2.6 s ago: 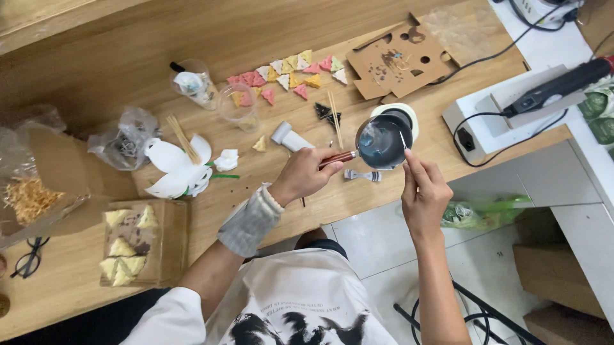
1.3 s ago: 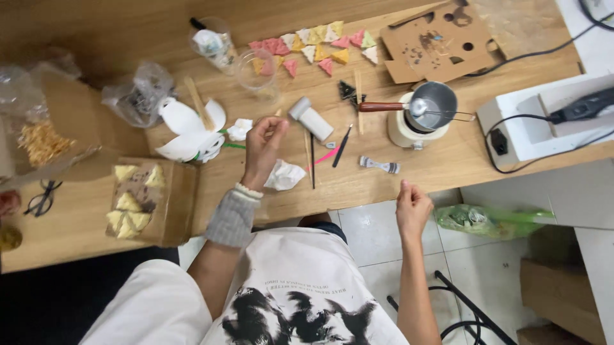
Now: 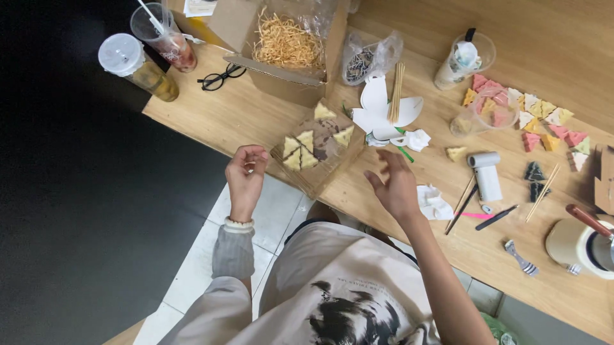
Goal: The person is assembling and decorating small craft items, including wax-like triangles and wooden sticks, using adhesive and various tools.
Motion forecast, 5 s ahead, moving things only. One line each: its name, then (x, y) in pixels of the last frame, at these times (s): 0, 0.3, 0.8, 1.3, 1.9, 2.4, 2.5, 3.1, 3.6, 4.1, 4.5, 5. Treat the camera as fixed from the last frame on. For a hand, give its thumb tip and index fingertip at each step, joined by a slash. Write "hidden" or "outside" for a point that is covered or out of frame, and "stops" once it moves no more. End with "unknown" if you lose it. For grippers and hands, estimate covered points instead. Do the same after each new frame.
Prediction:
pale yellow tree-shaped wax triangle: (343, 137) (328, 133) (373, 176) (383, 185) (372, 183) (358, 179) (352, 178) (360, 183) (383, 188) (408, 189) stops
long wooden skewer: (464, 195) (464, 195) (464, 195) (464, 195) (451, 174) (504, 111) (516, 118) (417, 180) (509, 222) (502, 226) (504, 225) (497, 232)
clear plastic cup with wax scraps: (485, 112) (485, 112) (485, 112) (485, 112) (485, 112) (469, 109) (482, 112) (387, 189) stops
left hand: (263, 155)/(263, 151) (271, 151)/(270, 148) (360, 162)/(382, 162) (364, 168)/(383, 170) (354, 167)/(372, 169) (340, 164)/(359, 156) (332, 164)/(351, 156) (347, 168)/(364, 155) (369, 166)/(389, 161) (385, 159)/(411, 169) (388, 158)/(412, 166) (392, 162)/(414, 167)
right hand: (366, 174)/(379, 151) (328, 146)/(334, 117) (395, 191)/(419, 155) (462, 201)/(463, 200) (439, 190)/(448, 194) (480, 120)/(493, 119) (494, 124)/(502, 120) (404, 190)/(407, 181) (511, 203)/(469, 195) (463, 199)/(457, 193) (458, 195)/(453, 190) (450, 197)/(448, 196)

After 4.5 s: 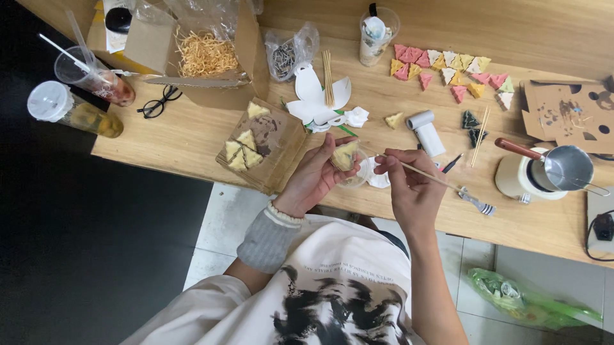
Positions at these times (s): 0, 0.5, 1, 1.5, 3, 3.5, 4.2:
long wooden skewer: (422, 172) (412, 179) (406, 181) (399, 178) (408, 179) (403, 182) (397, 182)
left hand: (326, 136)/(354, 142) (331, 140)/(357, 142) (333, 142)/(357, 141) (339, 147)/(358, 141) (343, 151)/(357, 143) (333, 144)/(357, 146) (329, 147)/(354, 146)
right hand: (390, 158)/(387, 155) (381, 160)/(380, 159) (377, 160)/(378, 158) (376, 159)/(377, 160) (381, 162)/(380, 164) (373, 161)/(373, 160) (371, 163)/(371, 162)

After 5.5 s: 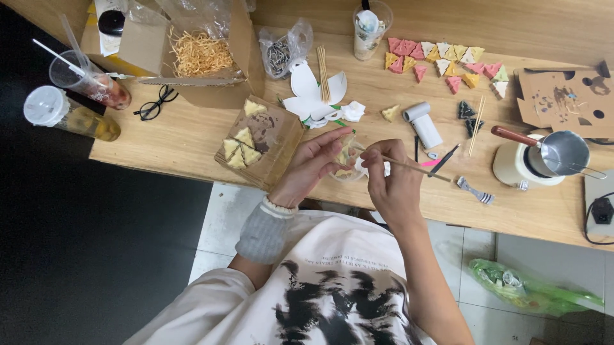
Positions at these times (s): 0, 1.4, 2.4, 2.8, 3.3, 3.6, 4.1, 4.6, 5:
long wooden skewer: (403, 165) (405, 171) (407, 178) (409, 171) (407, 175) (408, 173) (408, 169) (410, 171) (403, 173)

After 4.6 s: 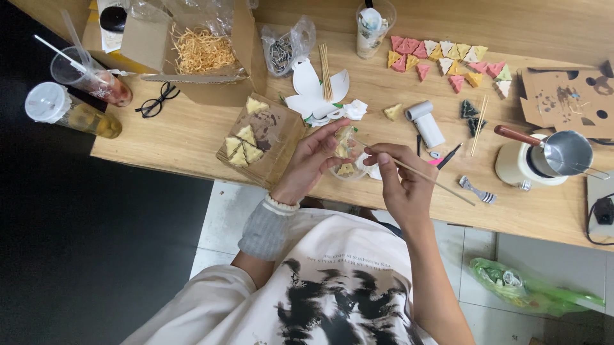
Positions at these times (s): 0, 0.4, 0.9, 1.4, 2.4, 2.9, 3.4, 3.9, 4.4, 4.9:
long wooden skewer: (413, 171) (405, 172) (407, 171) (401, 172) (415, 170) (409, 177) (402, 178) (400, 170) (394, 174) (396, 174)
left hand: (334, 139)/(348, 122) (338, 140)/(350, 122) (340, 144)/(350, 126) (341, 146)/(350, 123) (351, 151)/(353, 122) (349, 152)/(351, 124) (349, 150)/(350, 124) stops
right hand: (380, 151)/(376, 148) (369, 158)/(369, 159) (371, 158)/(372, 160) (374, 163)/(376, 165) (379, 155)/(380, 159) (373, 158)/(374, 162) (369, 161)/(369, 162) (366, 156)/(367, 161) stops

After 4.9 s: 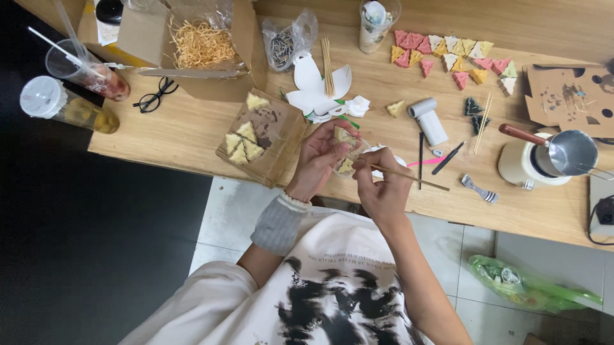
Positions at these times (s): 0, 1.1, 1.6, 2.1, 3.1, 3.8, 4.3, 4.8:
long wooden skewer: (400, 174) (406, 152) (400, 168) (401, 168) (403, 167) (409, 166) (401, 167) (402, 168)
left hand: (349, 145)/(350, 127) (344, 129)/(363, 126) (343, 128)/(361, 125) stops
right hand: (367, 158)/(366, 163) (369, 141)/(369, 142) (362, 148)/(364, 148) (364, 147)/(365, 144) (366, 146)/(369, 147) (370, 142)/(373, 145) (359, 147)/(364, 149) (357, 150)/(362, 151)

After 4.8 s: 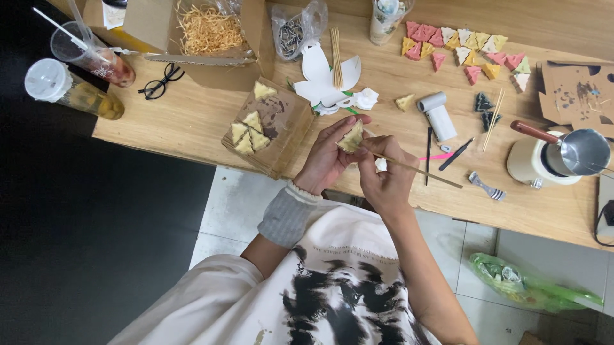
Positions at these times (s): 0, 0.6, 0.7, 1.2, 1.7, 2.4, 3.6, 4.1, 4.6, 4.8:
pale yellow tree-shaped wax triangle: (351, 138) (351, 138) (350, 138) (351, 137) (356, 142) (360, 144) (356, 156) stops
long wooden skewer: (411, 167) (404, 172) (404, 171) (401, 170) (420, 147) (433, 144) (463, 156) stops
small squeezed silver tube with striped end: (487, 186) (487, 186) (487, 186) (487, 186) (487, 186) (487, 186) (476, 192) (481, 194) (387, 147) (388, 146)
left hand: (348, 121)/(367, 120) (347, 120)/(365, 118) (348, 119)/(365, 119) (347, 119)/(365, 119) (361, 121)/(378, 128) (361, 122)/(379, 128) (357, 165)/(362, 140) (355, 163)/(360, 138) (354, 162)/(349, 123) (356, 161)/(350, 118)
right hand: (366, 147)/(371, 149) (361, 152)/(362, 151) (360, 151)/(363, 151) (362, 149)/(364, 150) (367, 144)/(367, 151) (375, 146)/(378, 150) (473, 196)/(485, 191) (496, 201)/(499, 211) (406, 146)/(402, 155) (406, 146)/(402, 156)

